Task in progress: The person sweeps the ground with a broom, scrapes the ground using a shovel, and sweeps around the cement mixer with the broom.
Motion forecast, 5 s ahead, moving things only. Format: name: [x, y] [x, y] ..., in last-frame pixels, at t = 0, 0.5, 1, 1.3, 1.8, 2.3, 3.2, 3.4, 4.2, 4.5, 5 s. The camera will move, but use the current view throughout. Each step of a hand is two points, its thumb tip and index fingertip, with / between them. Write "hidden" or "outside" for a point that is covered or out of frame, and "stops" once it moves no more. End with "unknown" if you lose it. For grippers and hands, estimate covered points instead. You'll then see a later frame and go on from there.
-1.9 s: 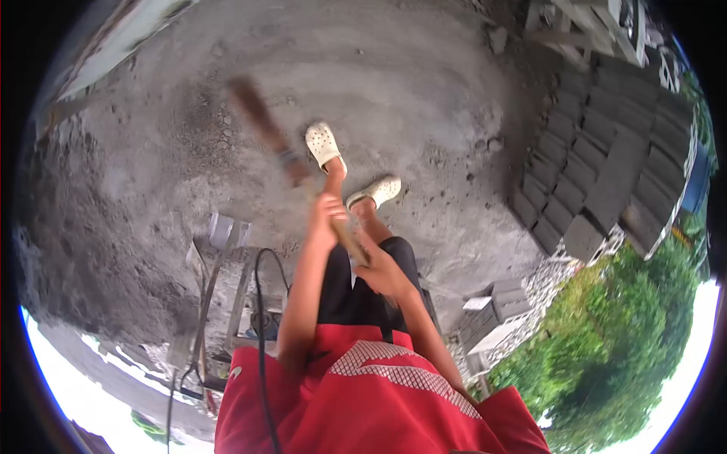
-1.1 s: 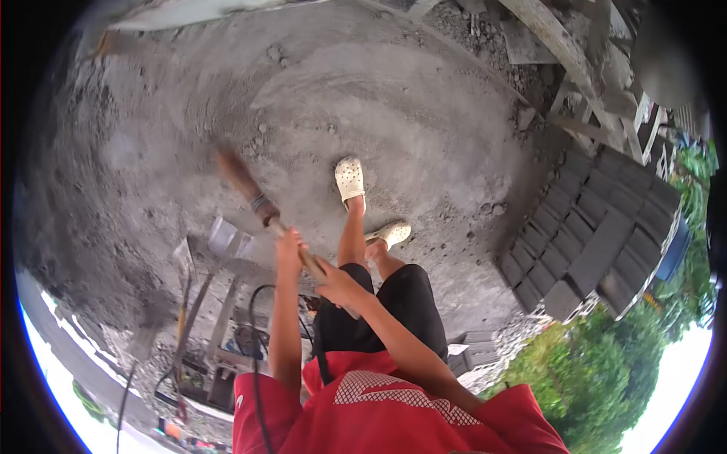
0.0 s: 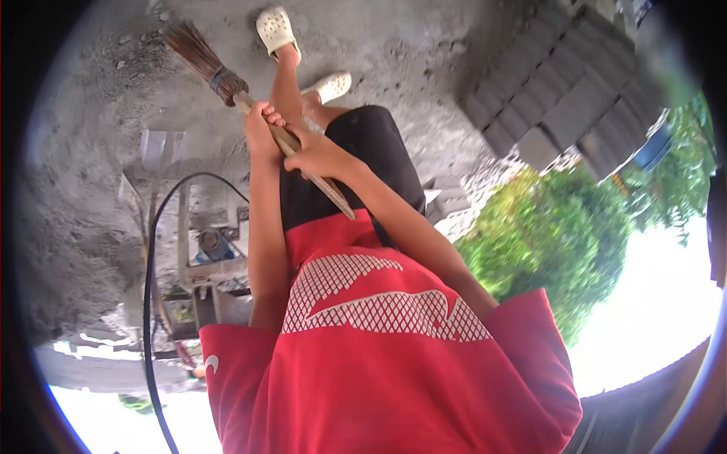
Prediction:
stick broom with wooden handle: [245, 102] [345, 112] [382, 177] [337, 153] [378, 159] [369, 99] outside hidden hidden hidden hidden
left hand: [264, 102]/[261, 113] [370, 140]/[366, 144] [400, 205]/[397, 203] [364, 184]/[361, 186] [385, 193]/[385, 187] unknown
right hand: [289, 164]/[289, 140] [378, 170]/[370, 168] [399, 224]/[397, 216] [376, 221]/[370, 206] [415, 240]/[410, 228] [428, 115]/[401, 124] unknown

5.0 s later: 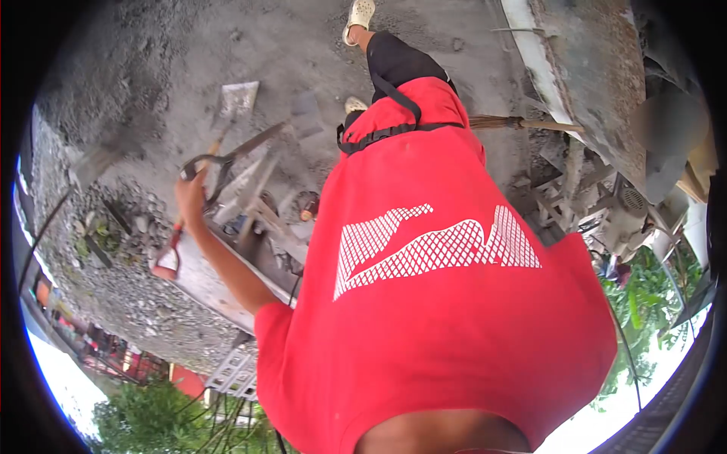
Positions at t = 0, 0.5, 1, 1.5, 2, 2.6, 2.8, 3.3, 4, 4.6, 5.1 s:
metal shovel with black D-handle: [257, 142] outside outside outside [197, 18] outside [320, 6] [388, 77] outside outside [383, 31]
right hand: [475, 147]/[468, 147] outside outside outside [100, 23]/[110, 19] outside outside outside outside outside outside

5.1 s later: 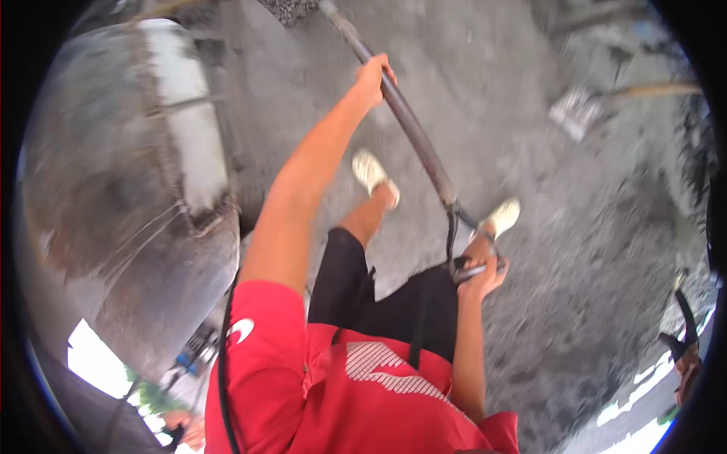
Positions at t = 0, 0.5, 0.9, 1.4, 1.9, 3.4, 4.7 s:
metal shovel with black D-handle: [392, 93] hidden hidden [525, 155] [400, 81] [144, 357] [78, 270]

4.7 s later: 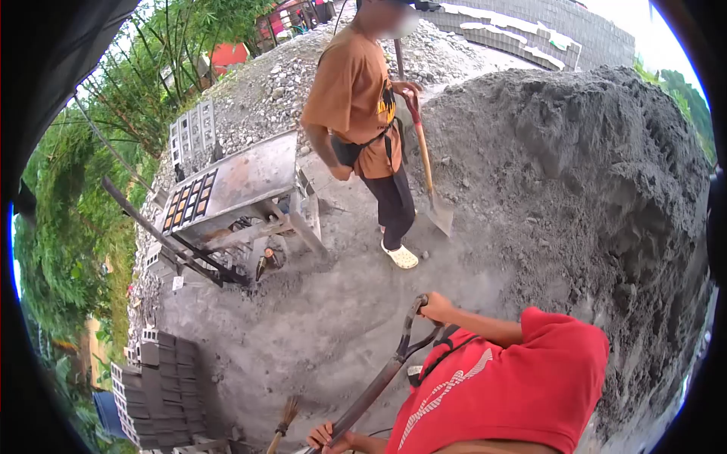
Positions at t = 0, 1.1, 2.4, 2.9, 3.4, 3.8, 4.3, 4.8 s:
metal shovel with black D-handle: [358, 409] [371, 403] [374, 409] [360, 409] [372, 336] [325, 290] [285, 270] [246, 310]
left hand: [318, 450]/[318, 446] outside/[326, 452] outside [308, 453]/[301, 449] [285, 357]/[284, 356] [321, 275]/[314, 275] [287, 270]/[284, 270] [266, 298]/[265, 296]
right hand: [418, 310]/[419, 308] [427, 306]/[424, 303] [433, 319]/[432, 318] [431, 320]/[431, 325] [419, 292]/[420, 295] [399, 243]/[404, 250] [342, 270]/[359, 278] [234, 355]/[241, 368]

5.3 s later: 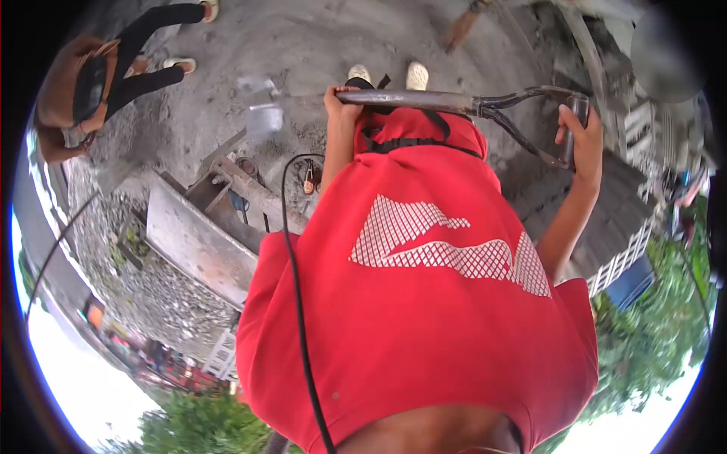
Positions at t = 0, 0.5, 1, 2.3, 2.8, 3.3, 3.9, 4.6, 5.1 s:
metal shovel with black D-handle: [392, 99] [417, 143] [448, 155] outside [368, 44] [422, 114] [344, 54] [407, 138] [429, 137]
left hand: [335, 86]/[335, 89] [387, 109]/[384, 114] [447, 146]/[445, 148] outside [358, 34]/[354, 36] [424, 103]/[422, 105] [326, 36]/[322, 37] [408, 126]/[405, 127] [436, 134]/[434, 136]
right hand: [560, 106]/[564, 108] [508, 219]/[513, 217] [483, 236]/[485, 239] [395, 29]/[396, 29] [430, 95]/[433, 98] [480, 194]/[482, 195] [389, 101]/[393, 101] [439, 218]/[439, 219] [449, 231]/[445, 233]

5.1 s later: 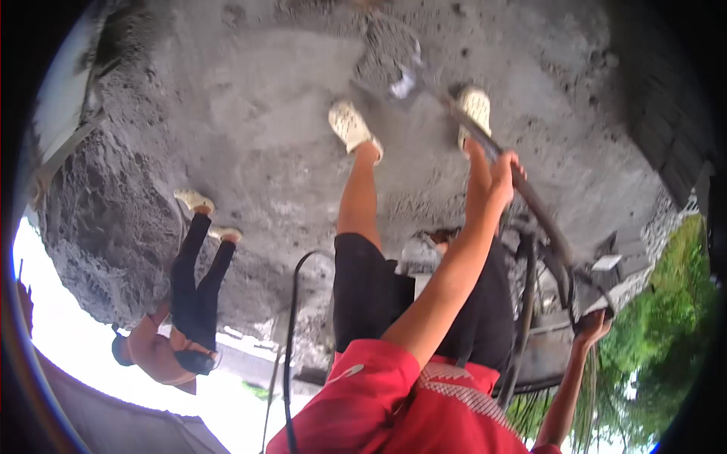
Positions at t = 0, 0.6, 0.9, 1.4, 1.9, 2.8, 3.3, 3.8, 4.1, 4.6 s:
metal shovel with black D-handle: [508, 168] [297, 73] [224, 117] [361, 205] [325, 207] [263, 274] [240, 422] hidden hidden hidden
left hand: [514, 156]/[513, 161] [265, 42]/[262, 48] [190, 99]/[190, 105] [343, 181]/[342, 186] [316, 178]/[318, 184] [240, 257]/[243, 262] [221, 436]/[226, 430] unknown
right hand: [601, 307]/[596, 312] [420, 144]/[434, 137] [366, 140]/[375, 130] [510, 267]/[514, 264] [427, 280]/[437, 270] [468, 376]/[473, 369] [535, 441]/[549, 431] outside outside unknown

